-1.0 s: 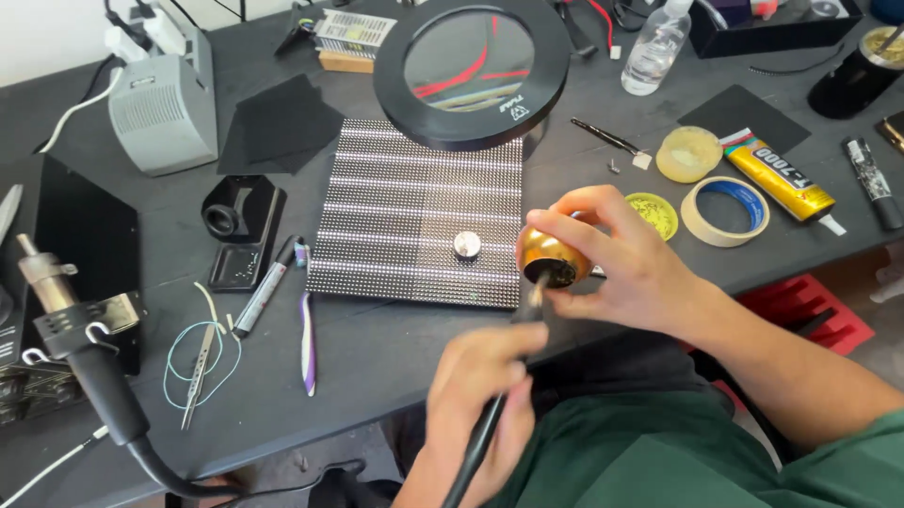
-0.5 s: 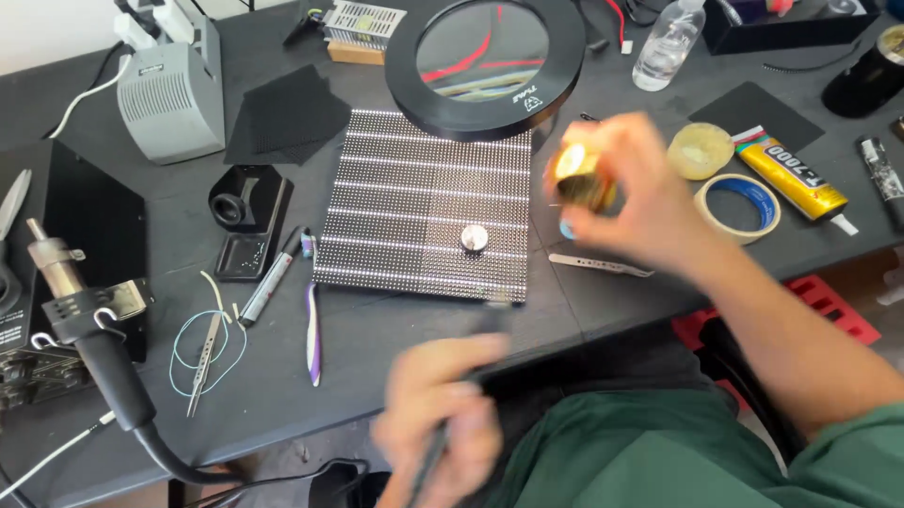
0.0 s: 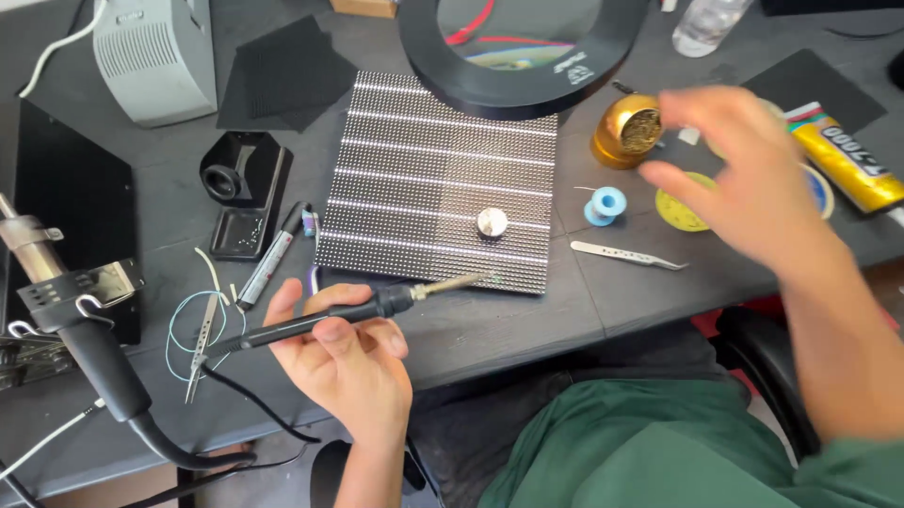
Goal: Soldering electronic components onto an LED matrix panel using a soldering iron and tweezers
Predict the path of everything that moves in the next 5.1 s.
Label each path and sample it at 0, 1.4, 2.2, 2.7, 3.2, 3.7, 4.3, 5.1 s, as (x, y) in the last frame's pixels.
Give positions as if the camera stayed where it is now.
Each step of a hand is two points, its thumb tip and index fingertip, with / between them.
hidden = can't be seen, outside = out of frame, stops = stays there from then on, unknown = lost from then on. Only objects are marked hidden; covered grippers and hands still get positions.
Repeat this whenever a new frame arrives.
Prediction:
black-handled soldering iron: (353, 310) (370, 296) (435, 302) (436, 301) (439, 305) (444, 307) (444, 304) (441, 300)
curved-tip metal tweezers: (627, 255) (600, 229) (533, 245) stops
left hand: (322, 324)/(295, 289) (342, 320)/(339, 307) (428, 320)/(450, 318) (433, 314)/(449, 319) (437, 319)/(454, 322) (445, 323)/(457, 320) (445, 326)/(456, 316) (441, 321)/(453, 311)
right hand: (649, 169)/(660, 102) (579, 240)/(560, 231) (511, 250)/(510, 244) stops

